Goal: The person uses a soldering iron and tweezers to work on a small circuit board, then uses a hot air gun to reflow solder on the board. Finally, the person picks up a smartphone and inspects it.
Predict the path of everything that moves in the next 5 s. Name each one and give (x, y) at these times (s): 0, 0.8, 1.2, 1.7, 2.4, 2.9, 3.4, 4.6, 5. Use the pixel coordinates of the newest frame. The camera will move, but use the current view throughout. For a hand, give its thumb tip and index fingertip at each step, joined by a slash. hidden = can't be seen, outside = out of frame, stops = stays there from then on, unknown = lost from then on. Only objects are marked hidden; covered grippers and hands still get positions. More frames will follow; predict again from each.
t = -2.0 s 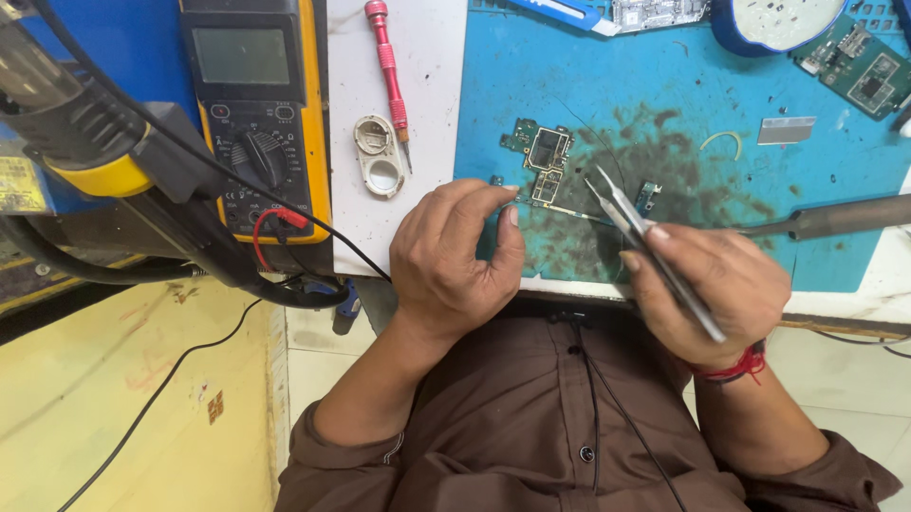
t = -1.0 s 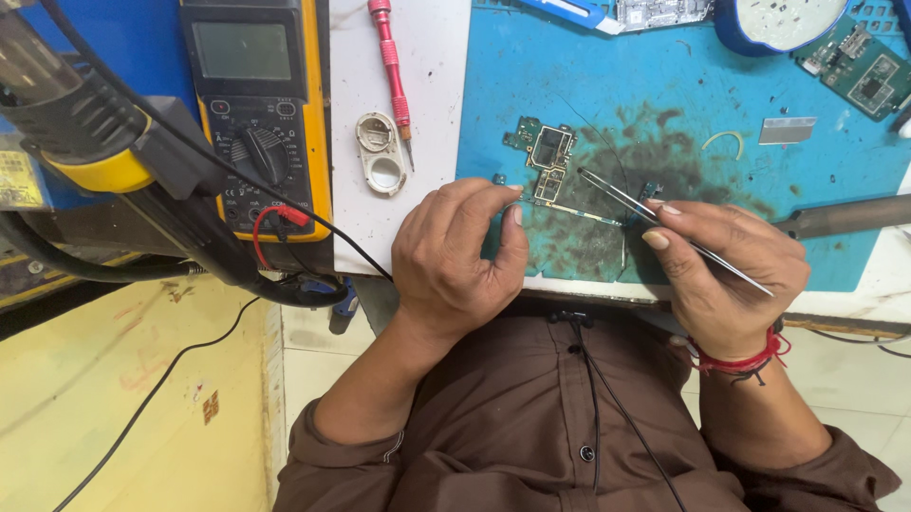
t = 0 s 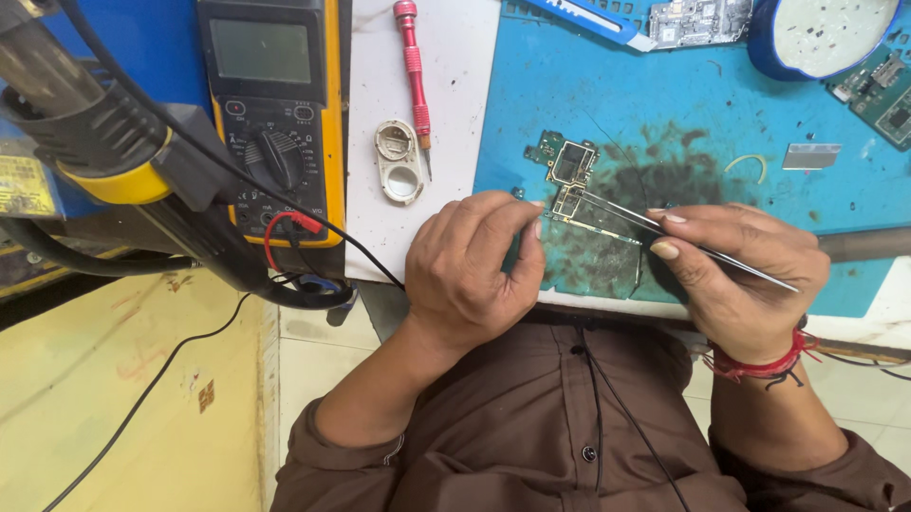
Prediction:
metal tweezers: (688, 239) (688, 238) (697, 237) (695, 240) (689, 241) (684, 263) (667, 267) (724, 247) (721, 258)
hot air gun with yellow collar: (121, 179) (121, 179) (121, 179) (121, 179) (130, 155) (118, 267) (69, 348) (570, 357) hidden
left hand: (529, 226)/(530, 204) (530, 225)/(531, 203) (531, 225)/(531, 205) (286, 343)/(370, 278) (190, 283)/(256, 250) (154, 405)/(238, 291) (101, 499)/(93, 348) (625, 222)/(548, 242) unknown
right hand: (658, 239)/(673, 216) (657, 240)/(673, 215) (668, 237)/(688, 209) (673, 240)/(691, 217) (669, 246)/(684, 216) (640, 274)/(654, 259) (624, 279)/(636, 281) (693, 240)/(723, 209) (690, 242)/(709, 224)

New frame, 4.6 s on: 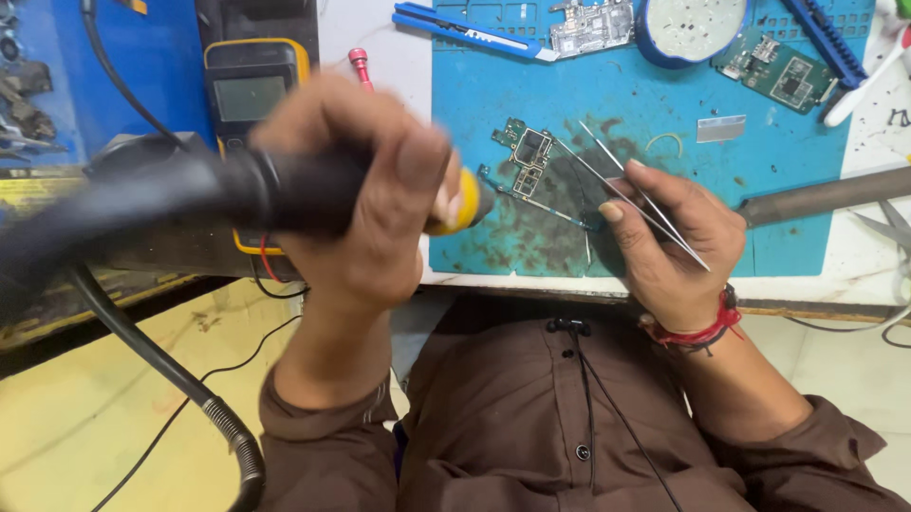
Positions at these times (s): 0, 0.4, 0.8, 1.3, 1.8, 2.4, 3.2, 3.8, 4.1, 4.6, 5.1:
metal tweezers: (641, 202) (640, 211) (648, 226) (650, 228) stops
right hand: (615, 201)/(633, 170) (614, 203)/(623, 184) (619, 209)/(625, 196) (616, 210)/(624, 198) (618, 210)/(628, 200) (615, 211)/(625, 202) stops

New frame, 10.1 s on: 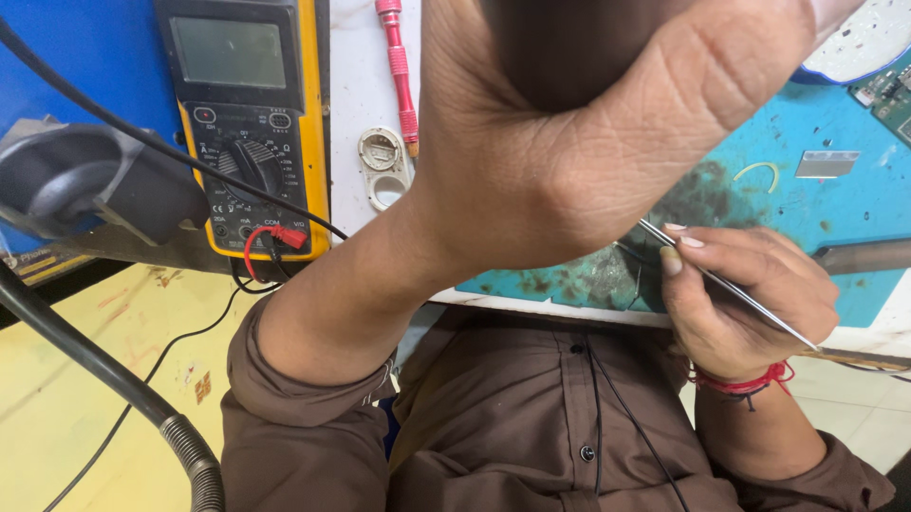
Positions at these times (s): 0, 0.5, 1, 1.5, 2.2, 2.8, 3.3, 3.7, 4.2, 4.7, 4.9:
metal tweezers: (720, 280) (718, 278) (718, 278) (717, 279) (718, 278) (729, 275) (734, 276) (745, 264) (721, 269) (710, 276) (711, 278)
hot air gun with yellow collar: hidden hidden hidden hidden hidden hidden hidden (476, 361) outside (56, 181) (61, 214)
right hand: (673, 240)/(690, 238) (671, 241)/(688, 237) (669, 240)/(688, 237) (671, 241)/(687, 239) (669, 241)/(686, 240) (680, 234)/(697, 234) (686, 232)/(702, 233) (701, 237)/(721, 229) (692, 250)/(707, 241) (681, 261)/(698, 247) (679, 261)/(696, 249)

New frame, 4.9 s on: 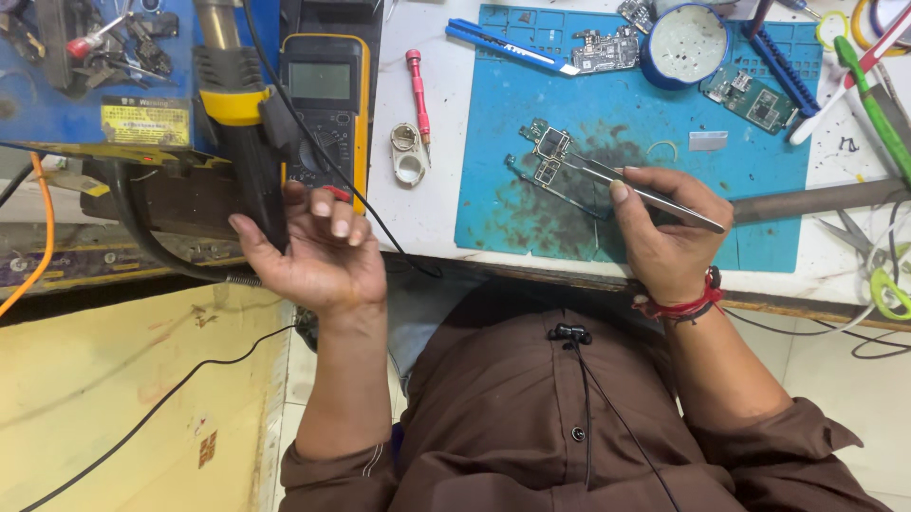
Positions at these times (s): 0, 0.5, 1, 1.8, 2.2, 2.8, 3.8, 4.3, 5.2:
metal tweezers: (645, 193) (640, 182) (655, 170) (654, 181) (646, 181) (645, 184) (648, 180) (656, 179) (638, 181)
small green circuit board with long thin arm: (548, 164) (548, 164) (548, 164) (548, 164) (552, 151) (553, 151) (551, 136) stops
left hand: (231, 222)/(294, 188) (469, 181)/(461, 170) (511, 172)/(509, 154) (524, 179)/(519, 159) (529, 174)/(523, 157) (540, 176)/(523, 157) (540, 176)/(523, 156) (541, 180)/(522, 132) (537, 181)/(525, 154)
right hand: (621, 185)/(630, 174) (626, 178)/(635, 154) (641, 171)/(650, 147) (625, 169)/(634, 149) (614, 175)/(620, 147) (607, 178)/(618, 150) (614, 178)/(629, 151) (619, 176)/(643, 144) (601, 173)/(612, 160)

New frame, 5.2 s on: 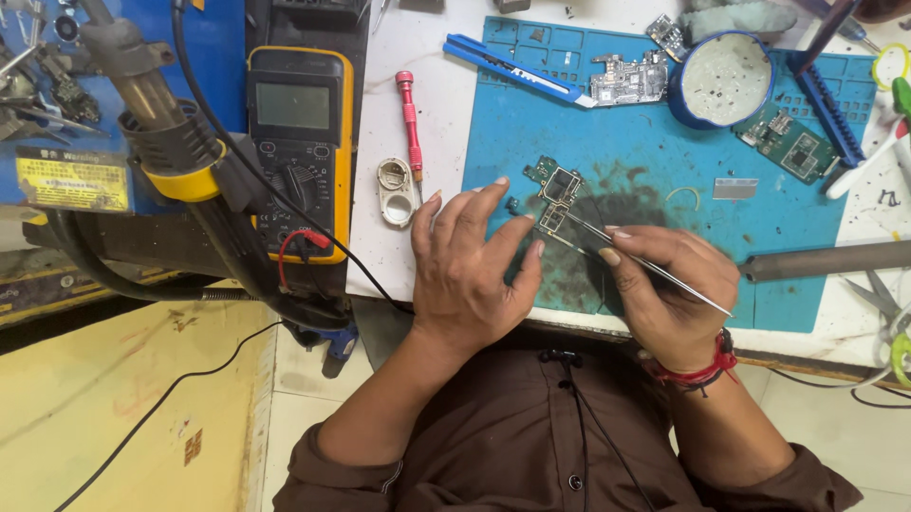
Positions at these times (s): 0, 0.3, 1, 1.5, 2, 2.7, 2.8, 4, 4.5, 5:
metal tweezers: (646, 263) (644, 260) (648, 257) (640, 257) (654, 247) (654, 264) (643, 255) (642, 162) (642, 162) hidden
small green circuit board with long thin arm: (554, 210) (554, 210) (554, 210) (554, 210) (554, 210) (551, 238) (552, 244) (521, 147) (515, 151) (501, 153)
left hand: (536, 250)/(524, 221) (536, 248)/(524, 220) (535, 246)/(523, 221) (536, 245)/(524, 220) (537, 250)/(525, 221) (536, 270)/(529, 217) (535, 275)/(544, 198) (537, 215)/(530, 169) (535, 214)/(531, 180) (480, 206)/(597, 153)
right hand: (606, 248)/(620, 238) (601, 247)/(615, 234) (606, 241)/(620, 228) (598, 244)/(612, 230) (617, 240)/(634, 225) (625, 255)/(641, 230) (624, 260)/(641, 231) outside outside (665, 280)/(664, 210)

